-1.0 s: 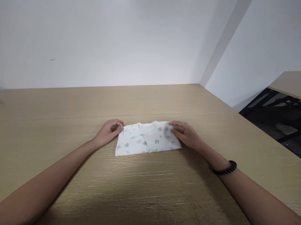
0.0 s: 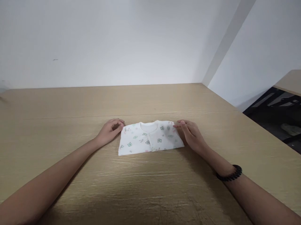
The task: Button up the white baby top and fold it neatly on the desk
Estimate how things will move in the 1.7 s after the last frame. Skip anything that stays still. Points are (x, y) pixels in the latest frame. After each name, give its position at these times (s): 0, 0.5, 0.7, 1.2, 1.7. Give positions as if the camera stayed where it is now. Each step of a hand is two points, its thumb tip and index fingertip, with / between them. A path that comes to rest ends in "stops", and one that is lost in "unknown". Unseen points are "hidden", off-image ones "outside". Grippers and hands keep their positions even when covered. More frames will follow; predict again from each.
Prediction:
right hand: (181, 122)/(173, 127) (180, 125)/(180, 136) (178, 128)/(185, 139) (176, 138)/(182, 144) (175, 139)/(181, 144)

